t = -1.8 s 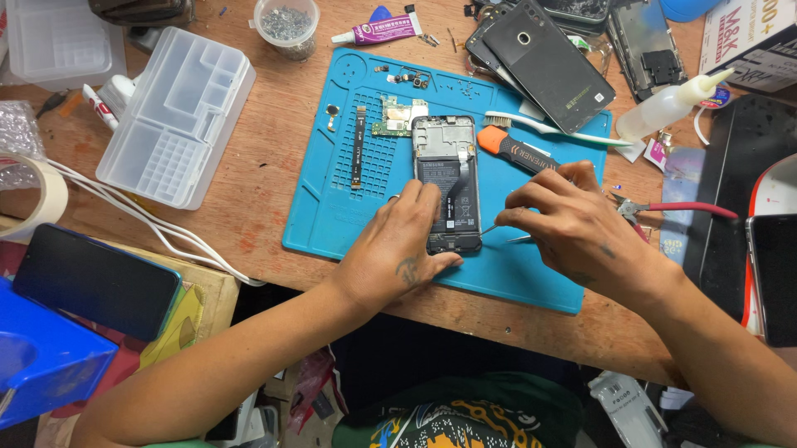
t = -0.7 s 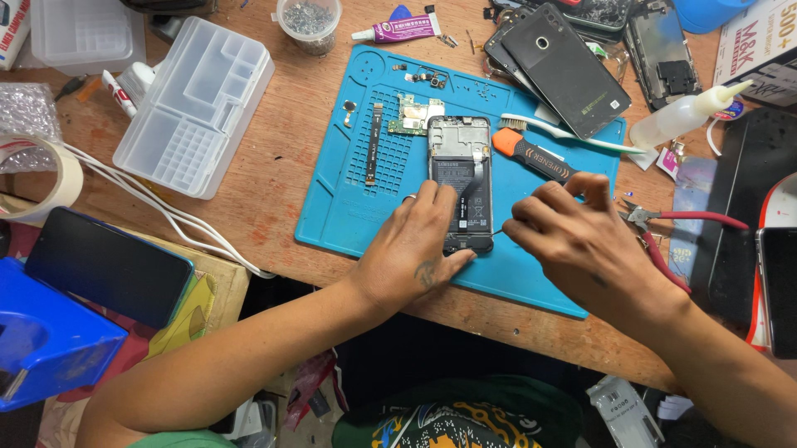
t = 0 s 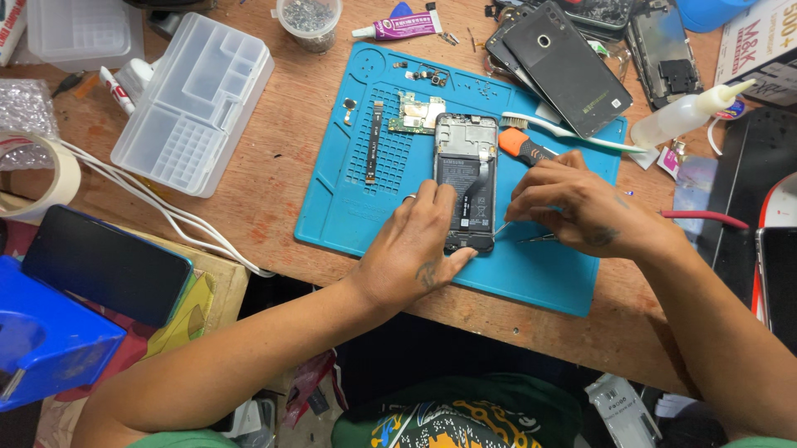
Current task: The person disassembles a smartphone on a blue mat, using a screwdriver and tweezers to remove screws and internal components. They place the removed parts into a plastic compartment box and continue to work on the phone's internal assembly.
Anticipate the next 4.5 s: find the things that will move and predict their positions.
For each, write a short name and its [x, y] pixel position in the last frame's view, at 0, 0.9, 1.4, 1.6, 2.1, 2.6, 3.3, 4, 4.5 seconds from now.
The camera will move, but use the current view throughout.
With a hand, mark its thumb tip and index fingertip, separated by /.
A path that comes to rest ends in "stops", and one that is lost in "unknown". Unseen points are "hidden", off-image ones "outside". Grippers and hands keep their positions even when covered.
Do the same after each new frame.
metal tweezers: [506, 225] [509, 219] [512, 218] [511, 218] [513, 217] [515, 217] [539, 214] [520, 216] [520, 216]
black speaker module: [470, 243] [470, 243] [470, 243] [470, 243] [470, 243] [477, 231] [510, 230] stops
left hand: [468, 256]/[451, 206] [474, 253]/[451, 209] [476, 252]/[454, 213] [476, 251]/[452, 213] [473, 252]/[451, 212] [470, 246]/[465, 217] [492, 238]/[492, 226] [482, 233]/[491, 230] [487, 242]/[491, 232]
right hand: [532, 220]/[512, 224] [523, 220]/[514, 221] [526, 219]/[519, 218] [524, 219]/[517, 220] [527, 222]/[516, 219] [529, 218]/[521, 216] [538, 233]/[531, 217] [536, 255]/[529, 239] [535, 247]/[534, 233]

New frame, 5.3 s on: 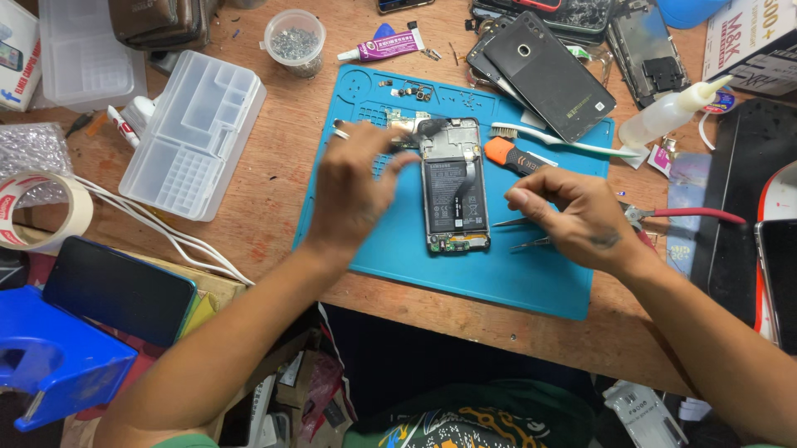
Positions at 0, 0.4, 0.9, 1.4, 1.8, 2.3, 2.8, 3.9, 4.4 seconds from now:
black speaker module: [423, 129] [351, 118] [348, 124] [340, 133] stops
left hand: [416, 160]/[406, 141] [358, 131]/[337, 124] [360, 142]/[332, 135] [377, 144]/[347, 124] [429, 210]/[431, 206] [434, 212]/[427, 207] [434, 212]/[427, 205] [449, 261]/[435, 209] [450, 271]/[438, 210]
right hand: [515, 200]/[510, 203] [501, 208]/[503, 203] [496, 219]/[496, 209] [502, 230]/[501, 217] [470, 261]/[477, 246] [460, 262]/[456, 246] [460, 261]/[458, 245] [472, 268]/[482, 246] [467, 267]/[483, 243]

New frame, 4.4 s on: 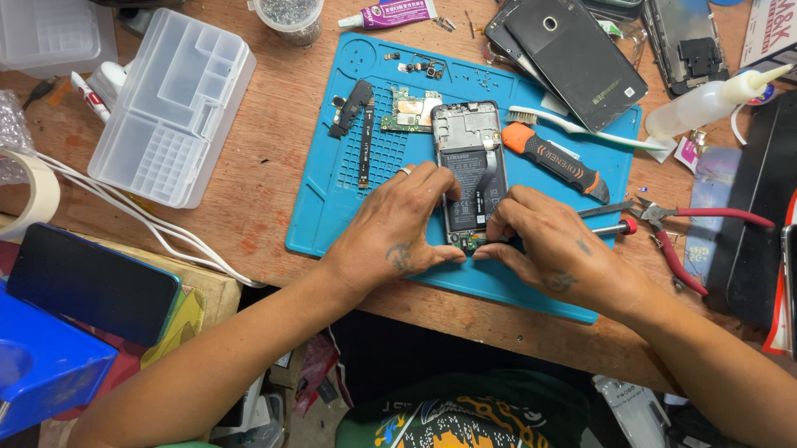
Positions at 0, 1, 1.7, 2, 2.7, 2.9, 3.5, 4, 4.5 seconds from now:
clear plastic compartment box: [47, 30] [47, 30] [47, 30] [47, 30] [47, 30] [47, 30] outside outside outside
left hand: [460, 265]/[451, 199] [462, 263]/[451, 201] [463, 262]/[452, 200] [464, 262]/[451, 200] [464, 263]/[453, 203] [462, 260]/[453, 197] outside [70, 20]/outside outside

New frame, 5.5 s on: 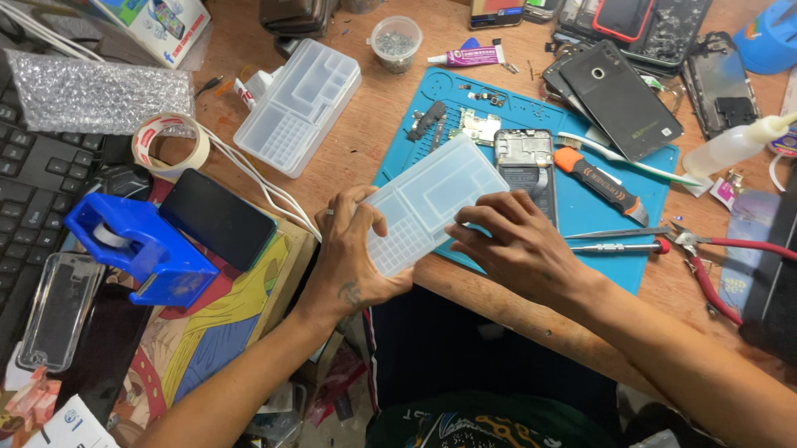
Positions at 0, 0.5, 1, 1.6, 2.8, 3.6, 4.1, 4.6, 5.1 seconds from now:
clear plastic compartment box: [430, 205] [425, 209] [423, 209] [411, 191] [401, 198] [396, 199] [402, 199] [411, 198] [409, 199]
green phone motherboard: [477, 127] [477, 127] [477, 127] [477, 127] [475, 128] [475, 106] [450, 182] [427, 177] [421, 179]
left hand: [412, 266]/[382, 228] [403, 267]/[376, 230] [398, 272]/[365, 225] [346, 152]/[349, 159] [338, 170]/[340, 179] [334, 174]/[336, 182] [357, 186]/[342, 194] [361, 193]/[342, 199] [356, 193]/[340, 200]
right hand: [459, 254]/[451, 232] [447, 251]/[442, 238] [455, 254]/[438, 242] [452, 251]/[436, 235] [483, 154]/[499, 115] [479, 129]/[504, 104] [456, 203]/[483, 179] [498, 130]/[507, 113] [507, 106]/[510, 97]

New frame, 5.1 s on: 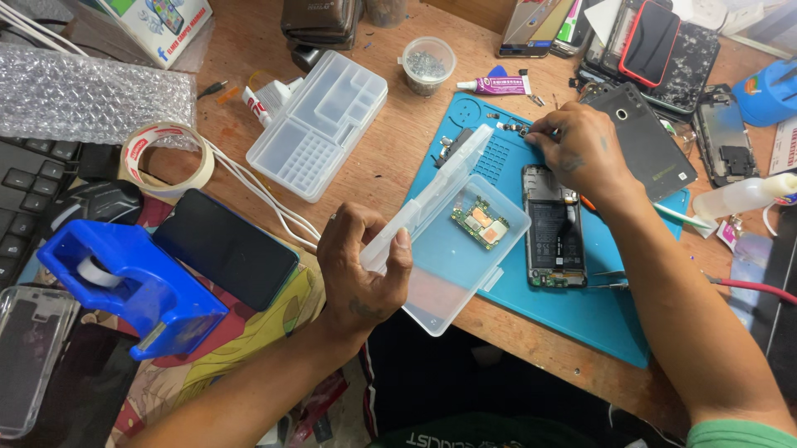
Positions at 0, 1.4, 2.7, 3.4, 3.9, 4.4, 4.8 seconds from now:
small black camera module: [524, 132] hidden [468, 202] [463, 203] [465, 201] stops
right hand: [531, 140]/[534, 131] [500, 177]/[498, 170] [508, 177]/[504, 168] [535, 117]/[536, 103] [513, 134]/[512, 124] [514, 128]/[520, 125] [493, 189]/[498, 187]

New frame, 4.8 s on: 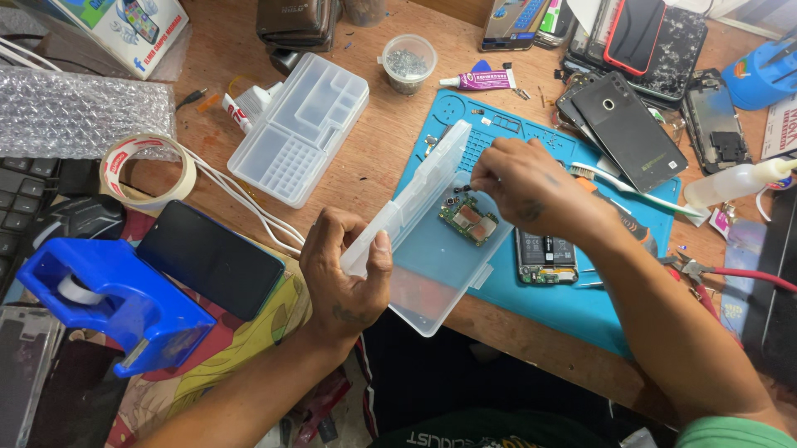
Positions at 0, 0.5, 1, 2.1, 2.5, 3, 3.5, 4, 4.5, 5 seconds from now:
black speaker module: hidden hidden hidden [433, 149] [444, 151] [473, 132] [452, 262] hidden hidden hidden
clear plastic compartment box: [435, 239] [438, 236] [441, 237] [441, 253] [458, 252] [443, 246] [436, 247] [444, 251] [453, 257] [453, 257]
black flex ribbon cable: hidden hidden hidden hidden [459, 147] [481, 134] [459, 263] hidden hidden hidden
left hand: [382, 237]/[363, 240] [385, 235]/[365, 240] [384, 239]/[366, 242] [408, 294]/[382, 280] [447, 314]/[430, 299] [404, 272]/[384, 257] [400, 267]/[380, 250] [445, 318]/[430, 308] [459, 333]/[449, 321] [456, 322]/[438, 312]
right hand: [479, 188]/[484, 186] [490, 170]/[487, 166] [493, 115]/[494, 100] [483, 189]/[476, 179] [470, 151]/[454, 128] [497, 149]/[499, 130] [478, 280]/[474, 261] [504, 240]/[502, 229] [433, 150]/[439, 134] [437, 151]/[442, 144]

